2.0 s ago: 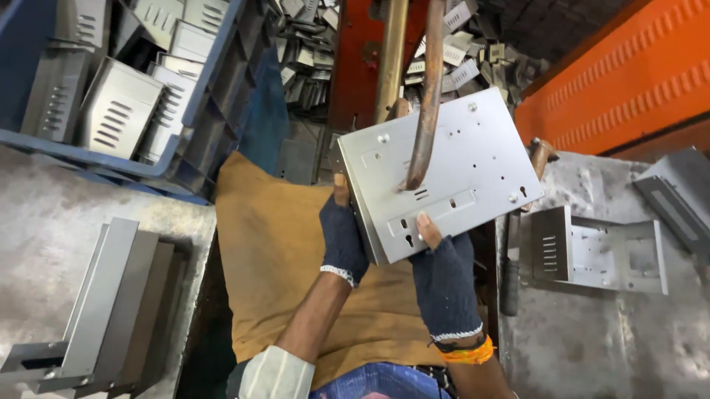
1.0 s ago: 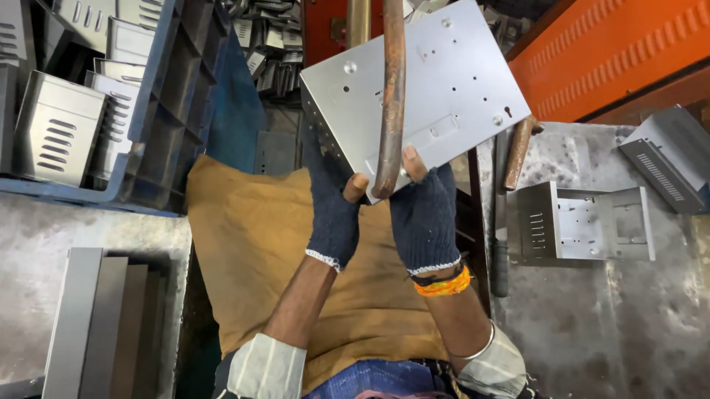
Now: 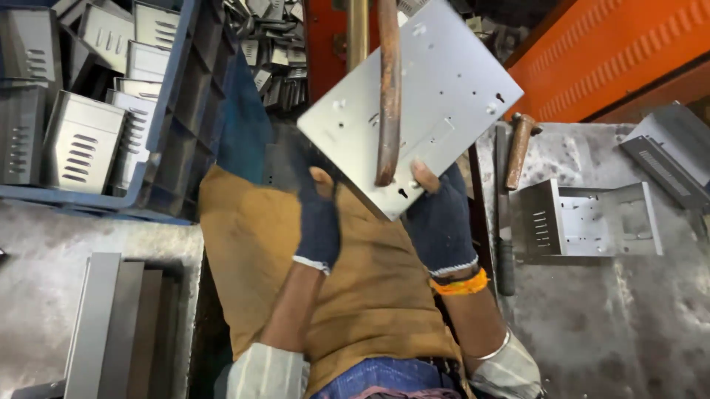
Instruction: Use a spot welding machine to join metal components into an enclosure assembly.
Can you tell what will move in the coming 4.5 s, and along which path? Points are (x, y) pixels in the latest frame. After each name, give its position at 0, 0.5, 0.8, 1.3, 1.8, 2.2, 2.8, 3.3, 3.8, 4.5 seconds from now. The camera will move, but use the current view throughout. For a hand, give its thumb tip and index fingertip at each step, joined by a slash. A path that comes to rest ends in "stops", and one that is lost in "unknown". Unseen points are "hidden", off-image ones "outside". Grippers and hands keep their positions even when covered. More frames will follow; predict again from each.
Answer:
perforated sheet metal chassis: (413, 109) (428, 113) (425, 102) (421, 104) (408, 84) (404, 82) (358, 96) (352, 97) (398, 206) (453, 160)
louvered metal side panel: (346, 183) (397, 203) (403, 201) (414, 192) (424, 184) (411, 181) (370, 188) (340, 193) (355, 170) (355, 168)
left hand: (320, 165)/(299, 130) (342, 177)/(359, 146) (346, 174)/(359, 150) (345, 181)/(353, 161) (386, 190)/(363, 146) (369, 186)/(336, 139) (298, 192)/(292, 159) (293, 184)/(286, 161) (364, 172)/(342, 133) (370, 200)/(349, 124)
right hand: (422, 159)/(423, 130) (454, 145)/(455, 117) (446, 142)/(459, 109) (447, 135)/(451, 108) (447, 108)/(443, 84) (447, 106)/(436, 83) (408, 118)/(405, 90) (409, 129)/(399, 102) (413, 150)/(412, 159) (406, 154)/(426, 171)

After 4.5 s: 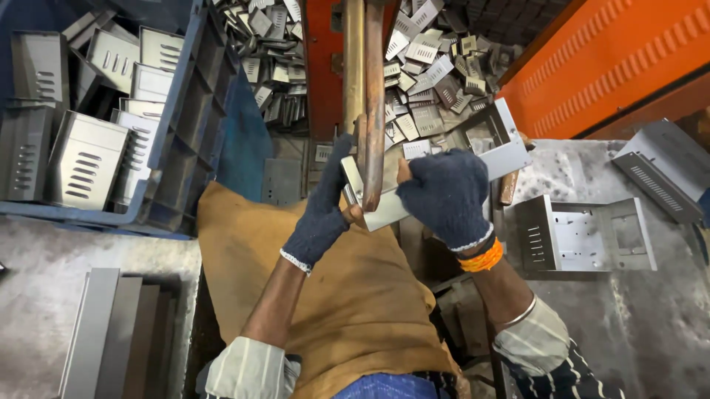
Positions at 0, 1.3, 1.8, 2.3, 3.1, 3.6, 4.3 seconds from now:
perforated sheet metal chassis: (444, 175) (355, 229) (341, 235) (305, 162) (316, 152) (309, 173) (567, 281)
louvered metal side panel: (351, 183) (361, 261) (400, 251) (395, 182) (401, 178) (399, 192) (616, 309)
left hand: (365, 213)/(345, 141) (283, 237)/(279, 265) (340, 198)/(315, 223) (354, 161)/(325, 167) (358, 154)/(332, 159) (353, 171)/(334, 170) (575, 318)/(550, 302)
right hand: (399, 169)/(419, 185) (446, 254)/(436, 244) (433, 234)/(433, 208) (372, 212)/(393, 152) (390, 197)/(396, 146) (414, 188)/(402, 154) (605, 236)/(572, 249)

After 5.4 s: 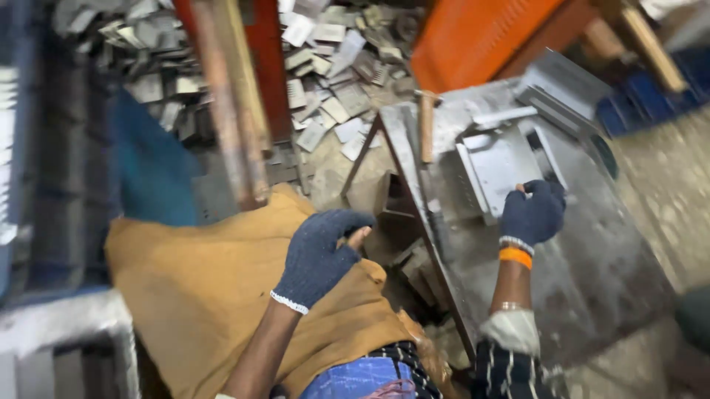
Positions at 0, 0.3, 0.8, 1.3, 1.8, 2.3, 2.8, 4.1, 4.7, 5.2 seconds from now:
perforated sheet metal chassis: outside outside outside outside (121, 233) (126, 163) (361, 133) (301, 164) (273, 103) (270, 99)
louvered metal side panel: outside outside outside outside outside outside (190, 247) (212, 227) (187, 161) (180, 153)
left hand: (368, 231)/(364, 222) (217, 261)/(215, 239) outside outside outside outside (190, 249)/(211, 231) (248, 256)/(206, 206) (231, 193)/(190, 152) (227, 190)/(186, 148)
right hand: (508, 187)/(516, 195) (274, 248)/(269, 248) outside (77, 316)/(105, 292) (149, 285)/(191, 267) (131, 297)/(161, 260) (361, 167)/(358, 145) (304, 223)/(309, 193) (274, 156)/(274, 133) (271, 151)/(276, 124)

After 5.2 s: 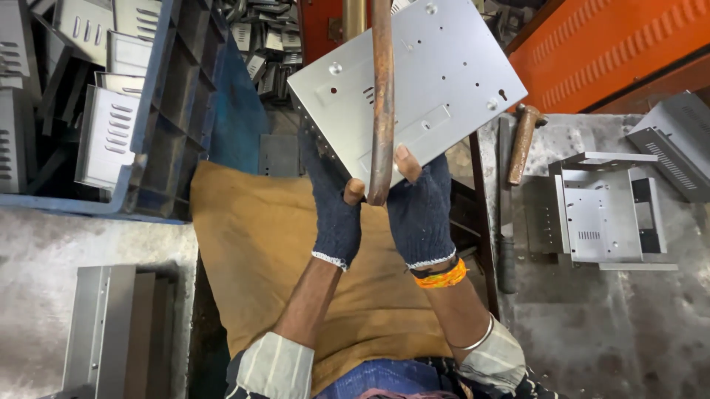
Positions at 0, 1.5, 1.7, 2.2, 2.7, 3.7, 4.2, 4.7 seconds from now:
perforated sheet metal chassis: (406, 94) (432, 111) (437, 109) (427, 94) (413, 94) (354, 98) (399, 115) (403, 194)
louvered metal side panel: (316, 133) (405, 213) (410, 212) (427, 198) hidden hidden (378, 207) (351, 166)
left hand: (359, 184)/(310, 123) (349, 182)/(358, 171) (350, 183)/(357, 171) (360, 193)/(361, 166) (370, 204)/(363, 163) (283, 185)/(274, 165) (332, 182)/(316, 161) (360, 169)/(342, 127)
right hand: (407, 153)/(410, 123) (455, 161)/(459, 126) (456, 159)/(465, 120) (466, 136)/(457, 101) (460, 123)/(451, 85) (393, 137)/(388, 95) (445, 157)/(434, 140) (403, 137)/(409, 164)

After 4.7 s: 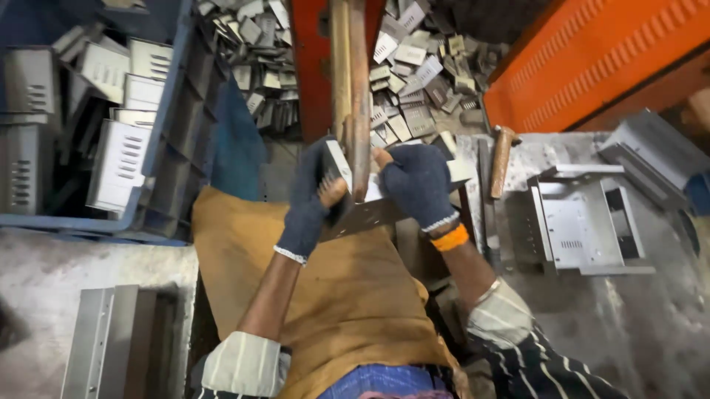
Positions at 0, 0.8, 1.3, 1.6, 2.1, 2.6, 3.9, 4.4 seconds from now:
perforated sheet metal chassis: (383, 199) (416, 163) (416, 190) (360, 181) (277, 169) (285, 152) (320, 238) (606, 245)
louvered metal side panel: (335, 175) (335, 178) (328, 193) (337, 263) (378, 182) (383, 175) (394, 235) (613, 294)
left hand: (343, 178)/(327, 144) (349, 199)/(333, 143) (280, 189)/(318, 154) (272, 263)/(269, 251) (338, 165)/(306, 173) (346, 153)/(313, 163) (357, 234)/(335, 237) (563, 296)/(565, 266)
right hand: (379, 149)/(387, 174) (372, 158)/(396, 175) (378, 190)/(393, 194) (412, 238)/(410, 245) (367, 210)/(379, 156) (364, 202)/(386, 151) (400, 254)/(406, 188) (655, 250)/(628, 268)

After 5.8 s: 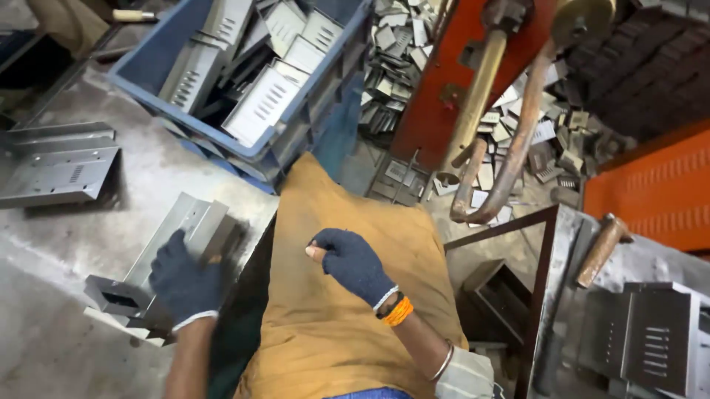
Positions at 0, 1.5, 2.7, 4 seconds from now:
perforated sheet metal chassis: (166, 260) (367, 117) (550, 204) (536, 212)
louvered metal side panel: (264, 105) (264, 83) (390, 201) (418, 211)
left hand: (218, 257)/(189, 233) (259, 91)/(249, 89) (387, 198)/(417, 190) (415, 195)/(432, 196)
right hand: (310, 251)/(313, 253) (354, 182)/(385, 185) (542, 240)/(538, 220) (500, 256)/(525, 232)

